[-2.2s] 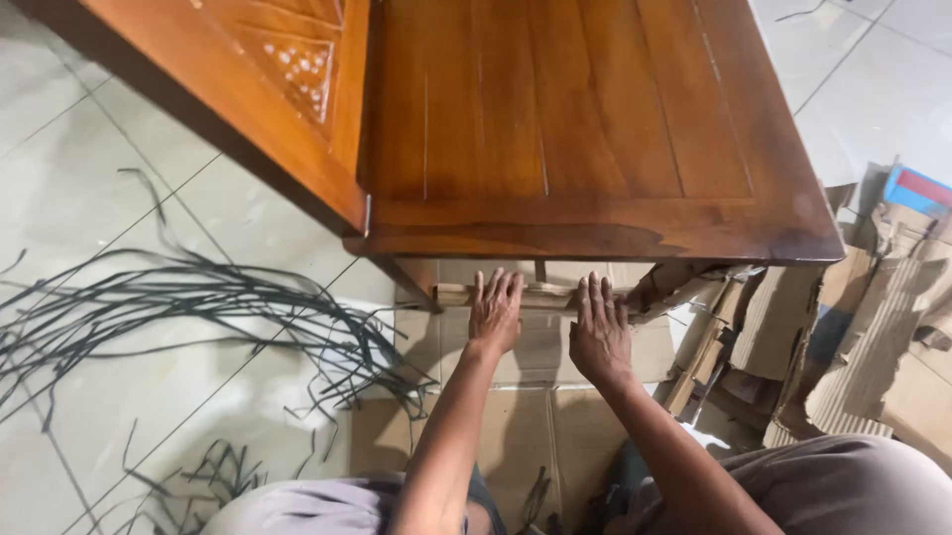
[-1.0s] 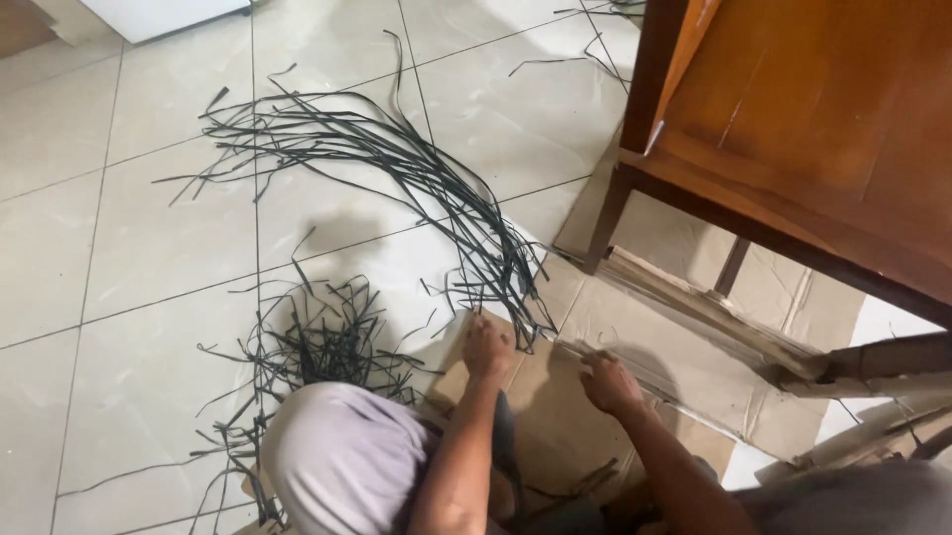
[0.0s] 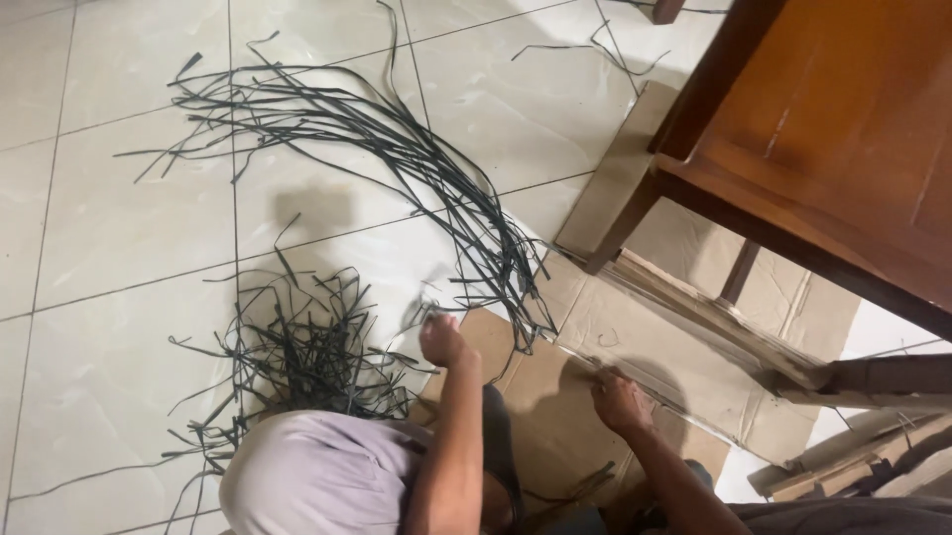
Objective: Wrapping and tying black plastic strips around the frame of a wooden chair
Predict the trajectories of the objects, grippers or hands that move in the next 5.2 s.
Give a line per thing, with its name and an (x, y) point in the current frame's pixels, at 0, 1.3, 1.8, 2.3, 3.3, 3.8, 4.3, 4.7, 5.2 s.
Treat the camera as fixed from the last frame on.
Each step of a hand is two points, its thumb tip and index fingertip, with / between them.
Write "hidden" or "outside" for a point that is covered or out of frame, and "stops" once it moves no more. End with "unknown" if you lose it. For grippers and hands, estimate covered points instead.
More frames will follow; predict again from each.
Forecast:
short black plastic strip: (428, 306) (704, 414) (786, 435) (789, 415) (791, 397) (794, 395) (803, 376) (814, 379) (828, 384)
left hand: (454, 311)/(443, 310) (682, 433)/(692, 424) (748, 391)/(800, 378) (772, 373)/(795, 367) (810, 362)/(801, 359) (812, 356)/(793, 359) (801, 362)/(792, 359) (796, 370)/(796, 369) (810, 374)/(812, 373)
right hand: (593, 384)/(589, 382) (758, 397)/(724, 389) (749, 425)/(742, 429) (764, 421)/(754, 416) (796, 370)/(798, 392) (810, 369)/(803, 391) (779, 385)/(771, 389) (803, 375)/(798, 392) (835, 392)/(825, 380)

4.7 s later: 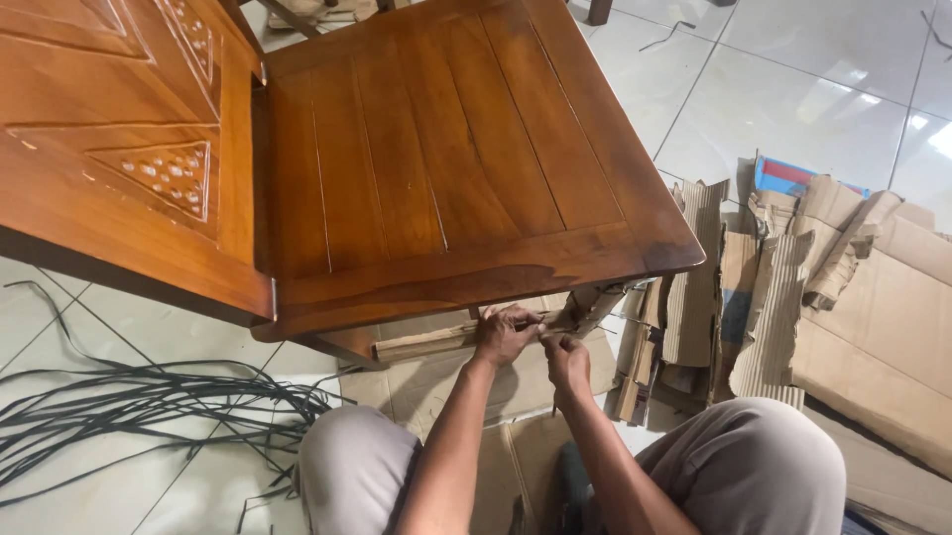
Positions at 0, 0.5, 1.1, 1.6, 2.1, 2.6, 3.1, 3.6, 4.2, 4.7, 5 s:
left hand: (540, 327)/(541, 326) (546, 327)/(548, 324) (549, 331)/(549, 329) (540, 331)/(542, 325) (544, 327)/(546, 317) (536, 313)/(535, 313) (533, 304)/(523, 314) stops
right hand: (541, 333)/(548, 347) (550, 344)/(541, 338) (545, 338)/(535, 326) (551, 335)/(555, 327) (552, 329)/(550, 332) (551, 335)/(554, 339) (552, 362)/(548, 347) (553, 365)/(540, 356) (544, 369)/(538, 358) (544, 337)/(548, 337) (547, 336)/(548, 333)

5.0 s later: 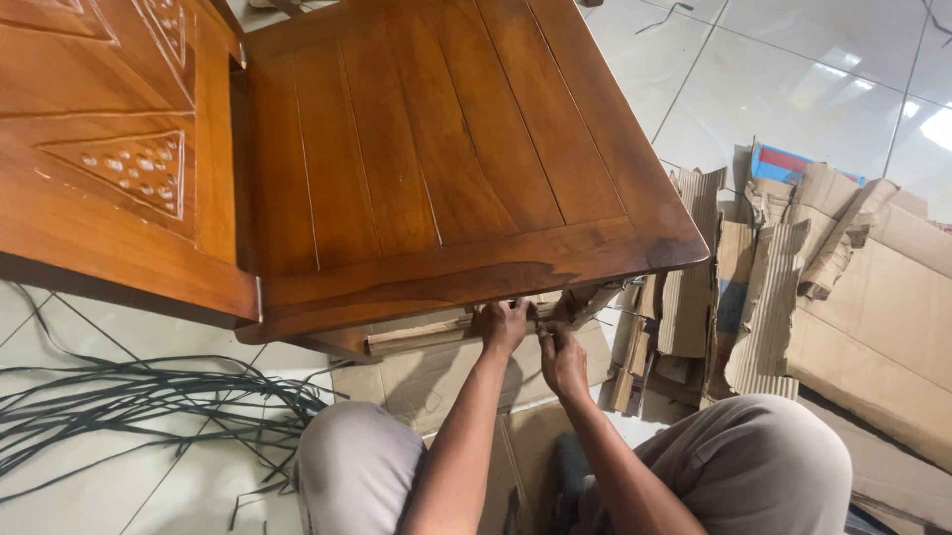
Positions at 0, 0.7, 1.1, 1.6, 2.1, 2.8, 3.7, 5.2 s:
left hand: (527, 299)/(520, 310) (529, 298)/(524, 311) (534, 317)/(527, 302) (529, 311)/(527, 311) (528, 311)/(526, 309) (529, 311)/(528, 302) stops
right hand: (542, 333)/(543, 329) (547, 339)/(540, 337) (544, 344)/(535, 345) (540, 348)/(536, 347) (537, 359)/(531, 357) (538, 333)/(544, 332) (537, 339)/(534, 327) (540, 323)/(537, 335)

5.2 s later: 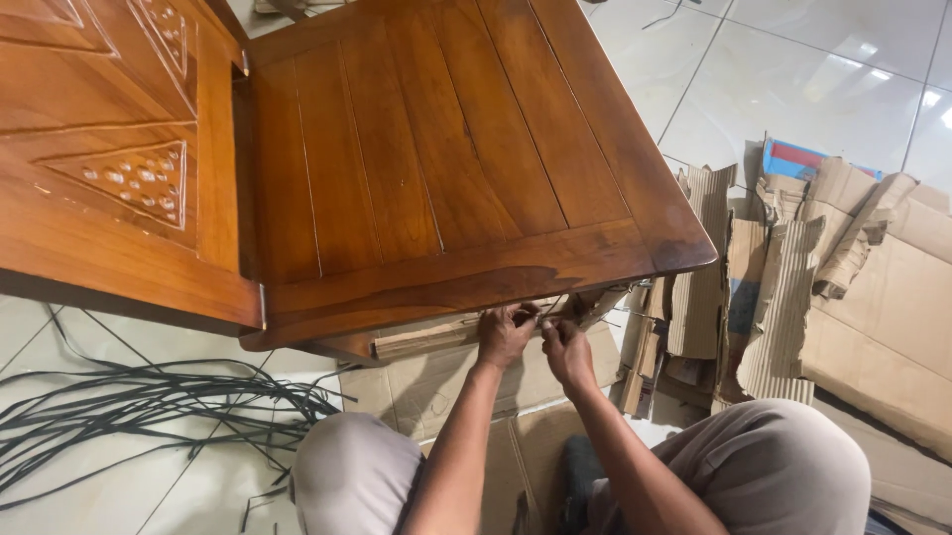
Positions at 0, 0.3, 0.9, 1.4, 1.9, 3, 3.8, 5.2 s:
left hand: (537, 319)/(537, 317) (537, 330)/(540, 320) (535, 314)/(532, 314) (528, 306)/(527, 310) (537, 329)/(535, 316) (537, 316)/(536, 314) (518, 335)/(510, 313) (468, 380)/(467, 354)
right hand: (547, 325)/(543, 336) (548, 321)/(547, 333) (547, 323)/(546, 336) (550, 339)/(547, 351) (558, 339)/(554, 349) (548, 350)/(544, 349) (533, 386)/(530, 389) (497, 429)/(495, 428)

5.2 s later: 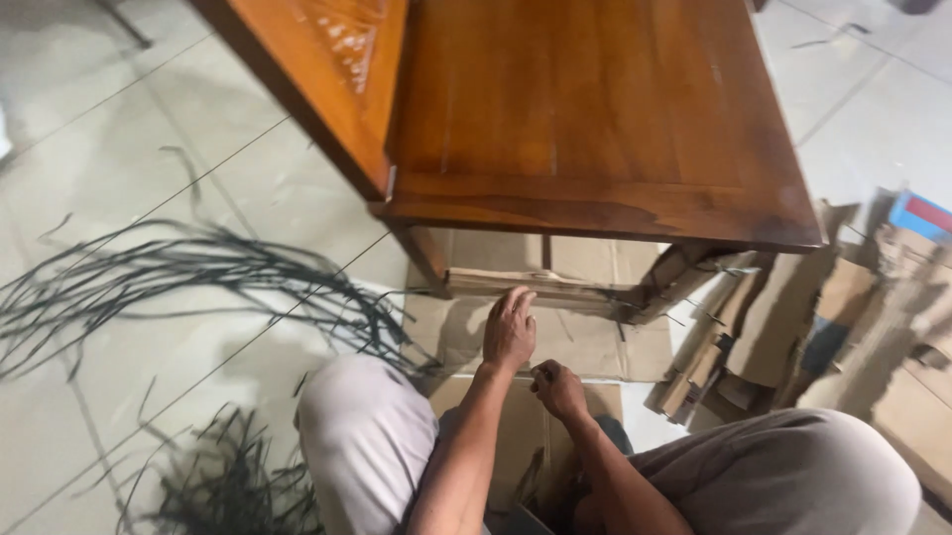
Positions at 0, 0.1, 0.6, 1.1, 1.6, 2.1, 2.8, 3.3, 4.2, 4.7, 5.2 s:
small bunch of black plastic strips: hidden hidden hidden hidden hidden hidden (205, 484) (141, 494) (371, 379) (355, 371) (367, 366)
left hand: (529, 318)/(534, 295) (517, 327)/(521, 309) (460, 354)/(458, 346) (383, 372)/(382, 371) (356, 390)/(352, 390) (298, 431)/(280, 425) (241, 464)/(190, 503) (116, 497)/(96, 524) (363, 364)/(373, 364) (342, 351)/(353, 356) (356, 370)/(343, 374)
right hand: (538, 375)/(535, 375) (527, 379)/(525, 379) (468, 375)/(468, 376) (442, 369)/(442, 371) (429, 375)/(430, 377) (421, 389)/(425, 390) (428, 384)/(431, 384) (425, 390)/(430, 392) (436, 351)/(440, 358) (384, 354)/(403, 360) (422, 356)/(424, 353)

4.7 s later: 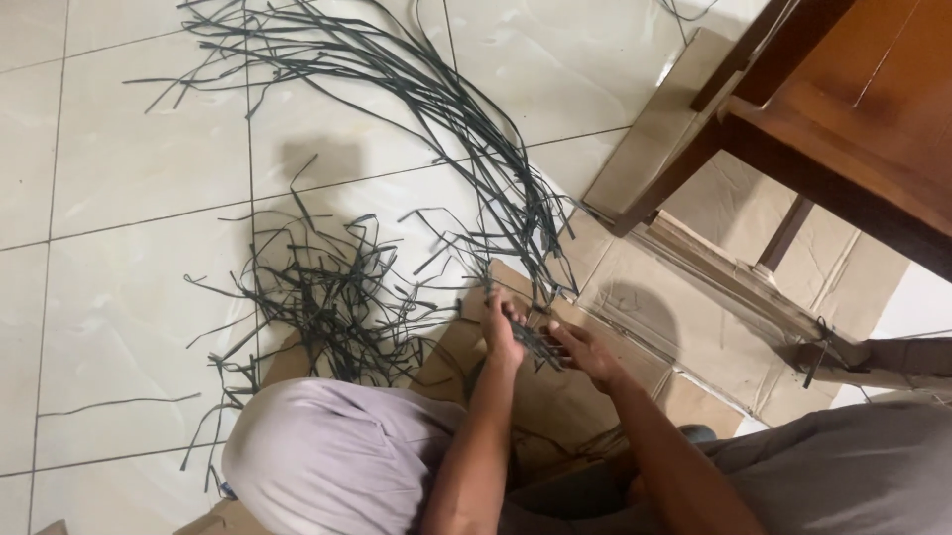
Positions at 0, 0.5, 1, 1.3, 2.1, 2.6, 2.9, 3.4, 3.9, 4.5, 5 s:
short black plastic strip: hidden hidden hidden hidden (520, 303) (548, 300) (554, 295) (597, 317) (656, 333) (735, 375) (717, 424)
left hand: (495, 286)/(501, 296) (489, 305)/(473, 301) (503, 308)/(485, 318) (494, 297)/(496, 303) (511, 273)/(509, 273) (481, 266)/(477, 268) (485, 283)/(474, 285) (584, 299)/(585, 301) (644, 326)/(640, 326) (715, 399)/(721, 405) (750, 340)/(783, 325)
right hand: (546, 318)/(549, 327) (566, 331)/(566, 327) (559, 336)/(554, 329) (555, 334)/(559, 331) (528, 311)/(524, 314) (603, 325)/(597, 325) (624, 315)/(616, 316) (607, 324)/(601, 327) (669, 337)/(662, 332) (747, 382)/(736, 379) (717, 413)/(708, 420)

